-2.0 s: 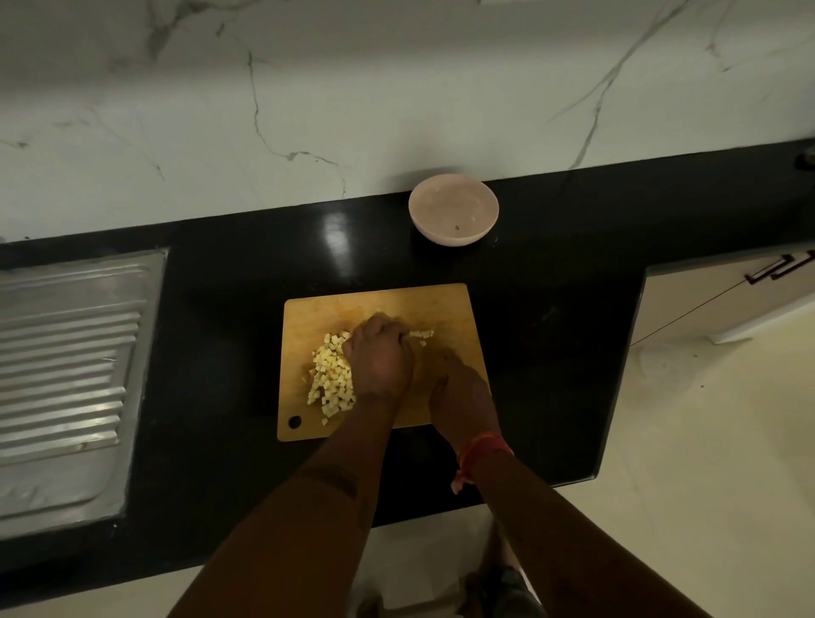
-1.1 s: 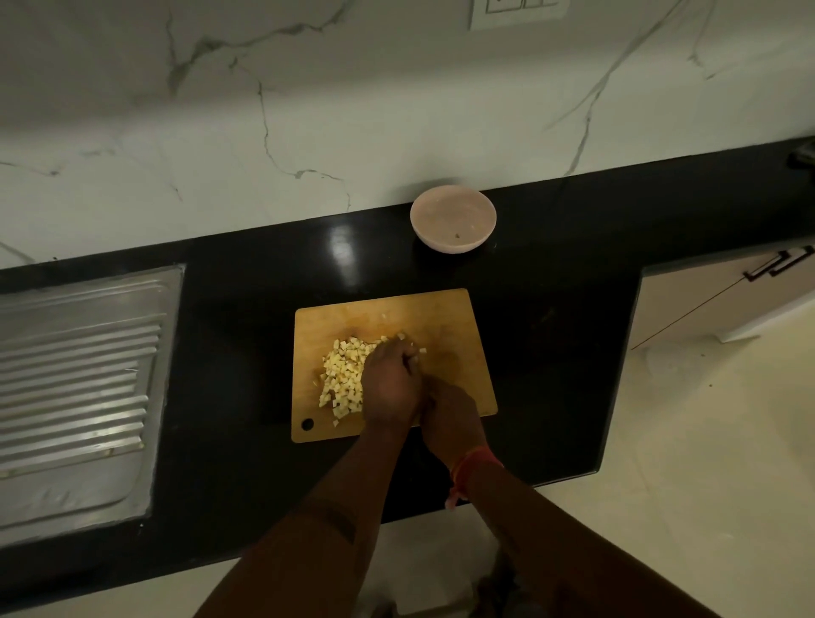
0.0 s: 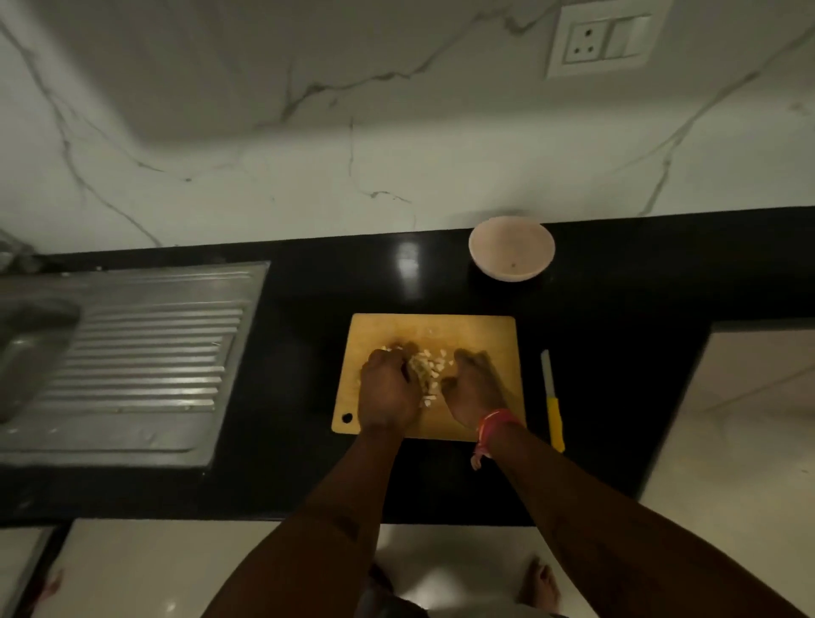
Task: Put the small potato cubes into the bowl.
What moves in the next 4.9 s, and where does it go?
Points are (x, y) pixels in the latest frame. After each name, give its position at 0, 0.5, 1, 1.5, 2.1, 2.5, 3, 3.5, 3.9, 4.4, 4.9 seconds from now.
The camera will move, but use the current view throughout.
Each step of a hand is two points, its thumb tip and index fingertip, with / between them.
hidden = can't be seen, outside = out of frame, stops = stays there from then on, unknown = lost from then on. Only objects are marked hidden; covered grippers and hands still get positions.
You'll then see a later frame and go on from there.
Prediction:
small potato cubes: (428, 372) (408, 376) (409, 357) (437, 341) (457, 339) (471, 342) (505, 268) (509, 237) (488, 250) (409, 386) (401, 377)
left hand: (406, 364)/(406, 355) (398, 362)/(394, 342) (396, 354)/(400, 343) (428, 344)/(434, 335) (445, 326)/(449, 334) (457, 332)/(460, 337) (488, 268)/(491, 268) (497, 244)/(498, 251) (482, 265)/(478, 273) (429, 316)/(437, 312) (388, 360)/(372, 367)
right hand: (446, 380)/(458, 354) (416, 378)/(431, 351) (401, 365)/(402, 354) (430, 354)/(436, 339) (445, 347)/(452, 335) (460, 347)/(465, 339) (490, 279)/(495, 269) (509, 254)/(508, 253) (487, 271)/(490, 266) (438, 337)/(430, 331) (438, 368)/(463, 358)

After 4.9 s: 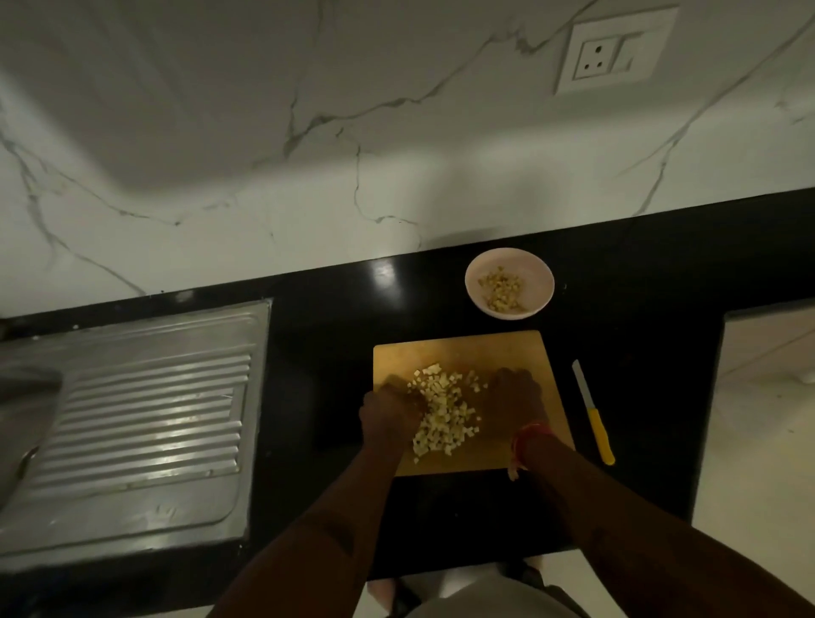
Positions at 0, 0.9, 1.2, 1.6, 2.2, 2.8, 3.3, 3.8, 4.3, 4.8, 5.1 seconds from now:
small potato cubes: (443, 410) (441, 395) (431, 404) (440, 409) (444, 396) (442, 405) (441, 402) (454, 382) (470, 379) (493, 362) (505, 361)
left hand: (427, 394)/(407, 401) (390, 416)/(406, 395) (395, 409)/(411, 396) (402, 411)/(404, 402) (400, 417)/(414, 403) (430, 433)/(406, 386) (437, 430)/(423, 372) (460, 404)/(445, 370) (466, 398)/(457, 369) (494, 380)/(486, 357) (503, 376)/(495, 353)
right hand: (479, 395)/(499, 380) (415, 463)/(408, 452) (440, 422)/(441, 419) (456, 457)/(469, 391) (424, 453)/(418, 449) (466, 452)/(472, 377) (453, 426)/(442, 364) (453, 404)/(454, 374) (467, 391)/(468, 372) (492, 376)/(493, 361) (503, 378)/(503, 358)

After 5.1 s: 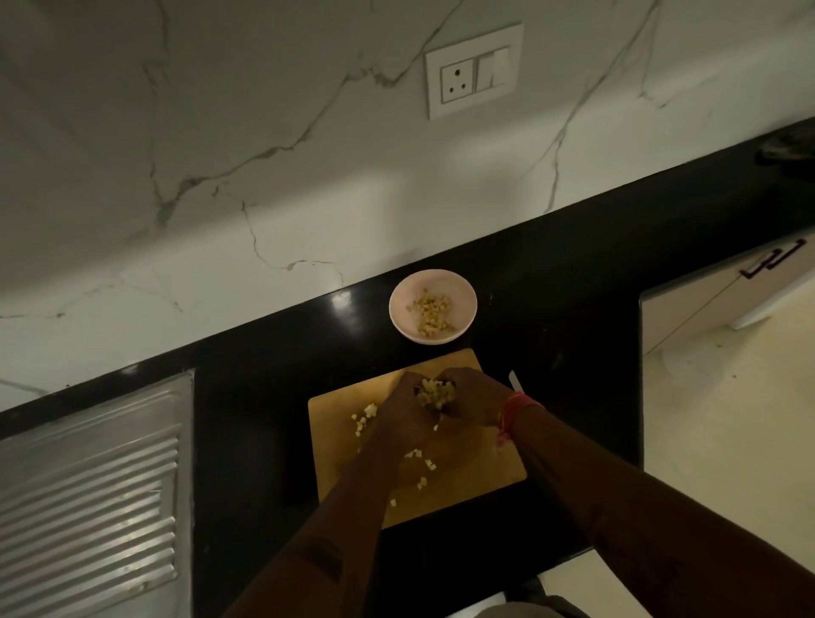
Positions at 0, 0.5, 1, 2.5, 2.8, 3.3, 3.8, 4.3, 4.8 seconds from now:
small potato cubes: (436, 392) (441, 362) (433, 311) (382, 445) (390, 442) (387, 442) (387, 445) (380, 448) (384, 442)
left hand: (438, 408)/(426, 385) (435, 381)/(430, 363) (423, 297)/(415, 285) (364, 436)/(376, 418) (350, 451)/(352, 442) (338, 436)/(343, 429) (371, 472)/(367, 446) (388, 473)/(358, 430) (384, 467)/(359, 418)
right hand: (437, 410)/(437, 387) (442, 375)/(439, 363) (438, 299)/(441, 281) (386, 430)/(382, 412) (417, 444)/(416, 410) (411, 420)/(408, 398) (438, 488)/(429, 426) (397, 465)/(397, 433) (408, 479)/(415, 408)

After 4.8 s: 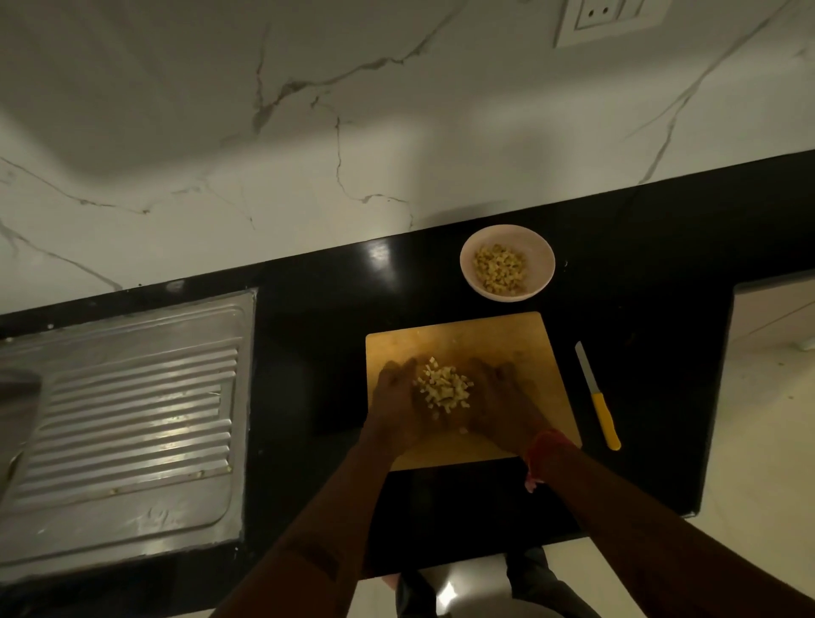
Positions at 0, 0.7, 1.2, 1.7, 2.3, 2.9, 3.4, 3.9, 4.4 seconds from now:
small potato cubes: (443, 386) (439, 384) (448, 366) (487, 337) (519, 233) (512, 253) (450, 379) (443, 383) (438, 384)
left hand: (441, 410)/(420, 359) (448, 411)/(425, 355) (445, 368)/(444, 369) (479, 346)/(481, 334) (509, 241)/(509, 236) (499, 280)/(506, 274) (430, 357)/(438, 356) (445, 388)/(445, 376) (437, 384)/(422, 362)
right hand: (462, 425)/(477, 360) (444, 404)/(437, 355) (446, 376)/(446, 357) (485, 350)/(486, 331) (520, 237)/(518, 230) (521, 279)/(514, 273) (456, 375)/(460, 359) (451, 382)/(452, 356) (435, 395)/(438, 354)

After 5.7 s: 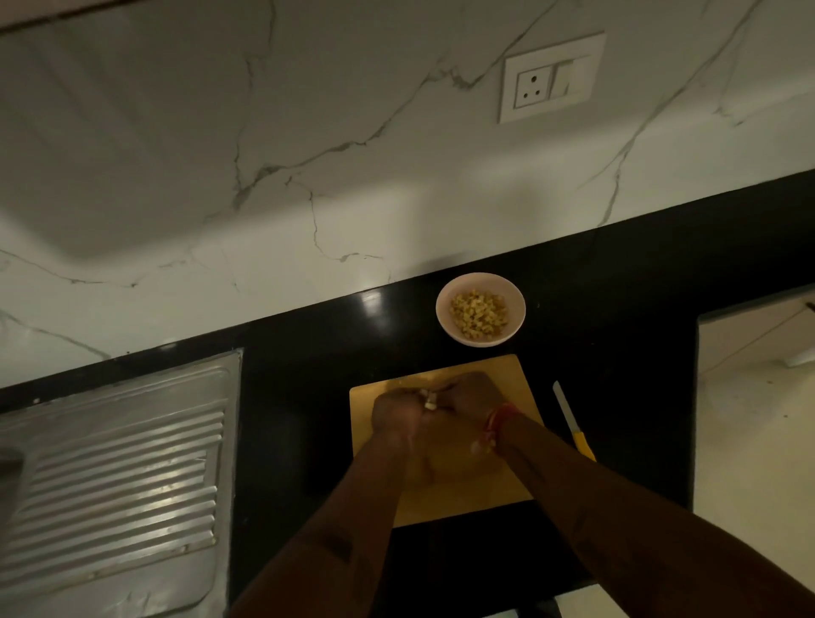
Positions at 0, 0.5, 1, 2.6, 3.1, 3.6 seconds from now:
small potato cubes: (430, 401) (491, 302) (490, 311) stops
right hand: (428, 395)/(428, 397) (490, 282)/(496, 286) (486, 292)/(491, 291) unknown

